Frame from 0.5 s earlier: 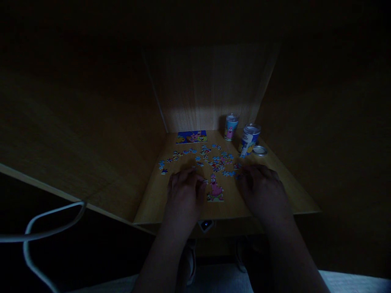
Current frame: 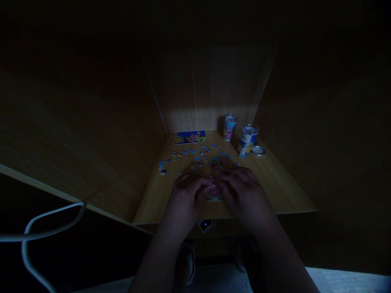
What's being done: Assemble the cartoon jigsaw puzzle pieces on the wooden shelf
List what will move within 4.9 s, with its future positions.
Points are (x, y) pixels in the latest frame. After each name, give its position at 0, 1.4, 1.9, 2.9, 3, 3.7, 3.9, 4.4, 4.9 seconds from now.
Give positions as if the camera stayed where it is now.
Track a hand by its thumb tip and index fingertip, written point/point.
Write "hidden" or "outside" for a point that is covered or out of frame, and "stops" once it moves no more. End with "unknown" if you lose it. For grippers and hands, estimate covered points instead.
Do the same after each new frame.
left hand: (208, 188)/(211, 191) (218, 198)/(219, 196) (216, 196)/(218, 196) stops
right hand: (223, 185)/(218, 181) (223, 181)/(222, 187) (224, 181)/(223, 186) (225, 181)/(225, 186) (224, 180)/(224, 186) (224, 181)/(224, 185) (225, 181)/(224, 185) (225, 182)/(223, 185) (233, 175)/(230, 176)

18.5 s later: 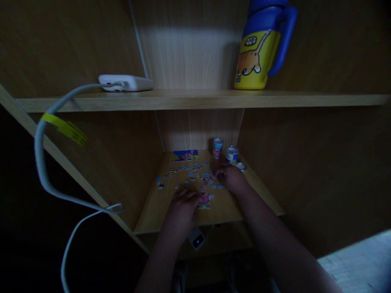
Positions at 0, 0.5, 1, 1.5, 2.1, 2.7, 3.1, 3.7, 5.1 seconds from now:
pink puzzle piece: hidden hidden hidden hidden (211, 174) (210, 172) (208, 174) (209, 171) (194, 186)
left hand: (192, 205)/(206, 205) (193, 205)/(205, 204) (193, 205)/(205, 205) (195, 204)/(204, 205) (196, 203)/(204, 206) (195, 201)/(203, 204) (196, 200)/(202, 202) (196, 200)/(201, 203) (192, 194)/(195, 184)
right hand: (220, 174)/(215, 178) (217, 175)/(211, 177) (213, 176)/(211, 175) (212, 177)/(213, 176) (212, 177)/(213, 176) (211, 171)/(212, 171) (209, 174)/(209, 175) (210, 174)/(208, 169) (193, 184)/(196, 181)

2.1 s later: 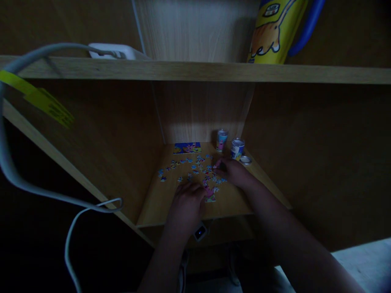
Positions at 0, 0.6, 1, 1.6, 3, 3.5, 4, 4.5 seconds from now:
pink puzzle piece: (214, 167) (214, 165) (212, 167) (213, 164) (198, 180) stops
left hand: (200, 197)/(208, 199) (199, 195)/(207, 198) (200, 193)/(207, 196) (200, 193)/(205, 196) (196, 187)/(199, 177) (195, 187)/(198, 179) (197, 189)/(199, 183) (196, 189)/(199, 183)
right hand: (215, 171)/(216, 169) (215, 164)/(216, 164) (213, 167)/(213, 168) (214, 168)/(211, 162) (198, 178)/(200, 174) (197, 176)/(200, 175) (201, 167)/(209, 173) (201, 167)/(209, 174)

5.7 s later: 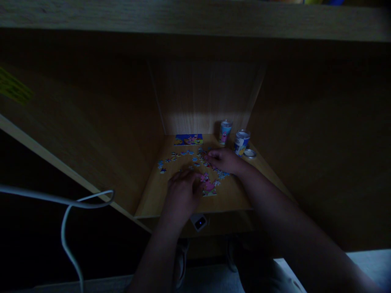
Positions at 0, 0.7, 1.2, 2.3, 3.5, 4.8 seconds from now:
left hand: (202, 184)/(203, 181) (201, 185)/(205, 183) (196, 184)/(205, 186) (203, 184)/(203, 184) (197, 174)/(196, 177) (206, 187)/(206, 187)
right hand: (203, 158)/(212, 166) (203, 159)/(212, 166) (203, 176)/(205, 174) (202, 173)/(205, 173) (201, 177)/(202, 176) (202, 169)/(202, 166)

